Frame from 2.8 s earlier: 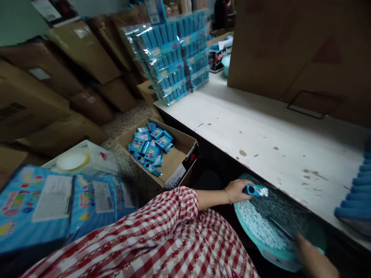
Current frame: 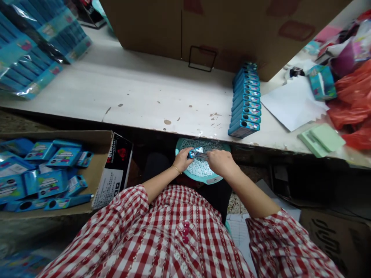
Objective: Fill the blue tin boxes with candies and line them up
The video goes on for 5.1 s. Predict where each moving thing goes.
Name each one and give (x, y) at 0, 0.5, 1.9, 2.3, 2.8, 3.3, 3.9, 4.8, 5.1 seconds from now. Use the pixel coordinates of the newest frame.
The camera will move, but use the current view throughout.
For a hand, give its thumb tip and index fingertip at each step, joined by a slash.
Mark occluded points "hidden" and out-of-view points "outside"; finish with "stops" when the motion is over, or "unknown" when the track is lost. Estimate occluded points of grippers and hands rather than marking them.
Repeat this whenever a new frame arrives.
blue candy tin: (195, 153) (192, 152) (198, 150) (197, 152) (192, 155) (192, 151) (192, 149) (210, 117) (216, 104)
narrow metal scoop: (203, 155) (210, 157) (208, 152) (248, 123) (236, 110) (238, 93) (238, 78) (280, 87) (230, 141)
left hand: (192, 158)/(194, 150) (193, 157)/(193, 149) (201, 155)/(198, 147) (199, 157)/(196, 149) (193, 159)/(192, 151) (194, 154)/(193, 146) (194, 152)/(193, 144) (212, 118)/(209, 108) (216, 106)/(213, 94)
right hand: (208, 158)/(209, 158) (219, 163)/(216, 157) (220, 163)/(214, 152) (254, 135)/(252, 128) (243, 121)/(241, 114) (243, 105)/(242, 99) (242, 88)/(242, 84) (271, 101)/(270, 89) (233, 151)/(229, 140)

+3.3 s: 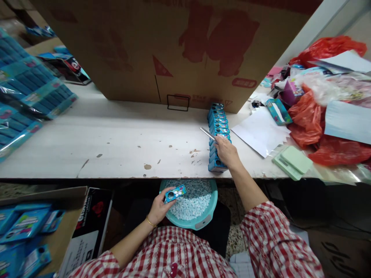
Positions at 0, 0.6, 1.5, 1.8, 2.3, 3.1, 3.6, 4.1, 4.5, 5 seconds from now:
blue candy tin: (174, 194) (174, 192) (185, 160) (193, 142) stops
blue candy tin: hidden hidden hidden hidden hidden (81, 261) (124, 257) (151, 211) (176, 193) (179, 193)
narrow metal scoop: (208, 134) (208, 118) (235, 136) (207, 183) (196, 198) (193, 196) (193, 195) (182, 193) (193, 191) (184, 196)
left hand: (175, 200)/(175, 189) (175, 197)/(175, 187) (185, 164)/(183, 153) (192, 145)/(188, 134) (59, 236)/(42, 233) (80, 261)/(77, 256) (123, 267)/(124, 244) (155, 218)/(150, 205) (176, 199)/(175, 189) (179, 199)/(179, 190)
right hand: (214, 144)/(213, 138) (213, 127)/(213, 122) (231, 147)/(229, 136) (210, 195)/(206, 182) (201, 205)/(203, 197) (198, 203)/(200, 195) (198, 200)/(197, 194) (187, 198)/(187, 192) (200, 200)/(197, 192) (190, 199)/(192, 198)

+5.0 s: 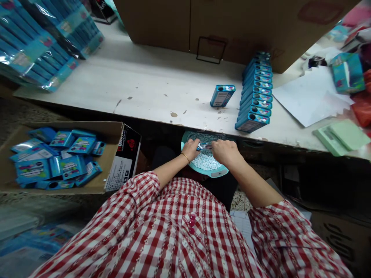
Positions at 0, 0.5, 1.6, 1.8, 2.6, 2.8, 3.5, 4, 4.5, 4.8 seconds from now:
blue candy tin: (200, 147) (191, 143) (201, 145) (201, 144) (188, 136) (193, 139) (198, 142) (187, 137) (198, 143) (201, 145)
narrow metal scoop: (208, 145) hidden (211, 146) (211, 147) (206, 151) (213, 149) (220, 151) (201, 152) (211, 147) (208, 145)
left hand: (199, 151)/(200, 144) (192, 148)/(190, 140) (199, 150)/(200, 143) (200, 149)/(200, 142) (190, 141)/(186, 134) (194, 144)/(192, 137) (197, 147)/(197, 140) (189, 142)/(185, 135) (197, 148)/(197, 141) (197, 149)/(199, 142)

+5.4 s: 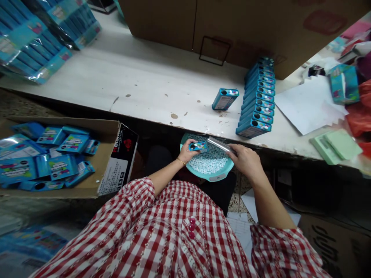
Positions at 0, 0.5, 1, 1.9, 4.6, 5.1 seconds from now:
blue candy tin: (198, 147) (191, 143) (198, 148) (199, 145) (223, 110) (223, 110)
narrow metal scoop: (220, 145) (204, 160) (210, 154) (210, 143) hidden (142, 142)
shallow cardboard box of blue tins: (52, 158) (52, 158) (52, 158) (52, 158) (77, 158) (96, 164)
left hand: (201, 152)/(197, 143) (191, 148)/(190, 141) (194, 152)/(197, 145) (199, 151)/(197, 142) (38, 143)/(16, 150) (17, 145)/(4, 150)
right hand: (228, 152)/(227, 146) (208, 162)/(206, 160) (217, 159)/(216, 153) (217, 151)/(218, 147) unknown

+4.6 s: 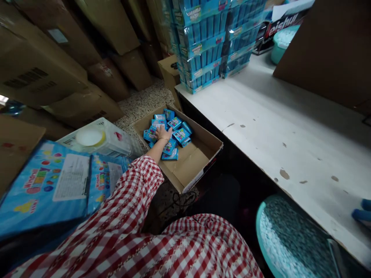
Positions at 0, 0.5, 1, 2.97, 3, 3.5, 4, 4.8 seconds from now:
blue candy tin: hidden hidden hidden (234, 199) (238, 209) (238, 252) (275, 220) (298, 247)
narrow metal scoop: hidden (231, 174) (220, 163) (296, 256) (300, 260) (315, 273) (286, 236) (337, 276)
shallow cardboard box of blue tins: (177, 147) (178, 154) (179, 151) (171, 152) stops
left hand: (171, 128)/(161, 126) (160, 121)/(154, 119) (142, 123)/(142, 122) (232, 210)/(233, 186) (239, 221)/(241, 196) (227, 264)/(254, 249) (274, 242)/(279, 206) (282, 251)/(306, 238)

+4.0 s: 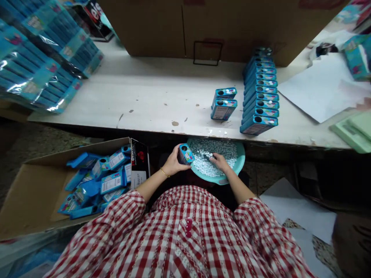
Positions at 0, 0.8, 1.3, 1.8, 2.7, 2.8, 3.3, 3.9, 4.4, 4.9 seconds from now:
blue candy tin: (185, 154) (207, 156) (196, 154) (188, 150) (203, 152) (201, 152) (187, 150) (201, 153) (197, 152) (186, 149)
narrow metal scoop: (207, 155) (216, 153) (213, 152) (210, 151) (220, 151) (228, 154) (205, 157) (213, 151) (207, 152) (203, 153)
left hand: (191, 167)/(184, 145) (205, 166)/(207, 148) (200, 165)/(192, 144) (194, 160)/(184, 141) (205, 162)/(202, 143) (204, 161)/(198, 143) (194, 159)/(183, 142) (203, 162)/(201, 144) (200, 161)/(193, 143) (193, 158)/(182, 141)
right hand: (210, 158)/(208, 158) (221, 156)/(219, 156) unknown

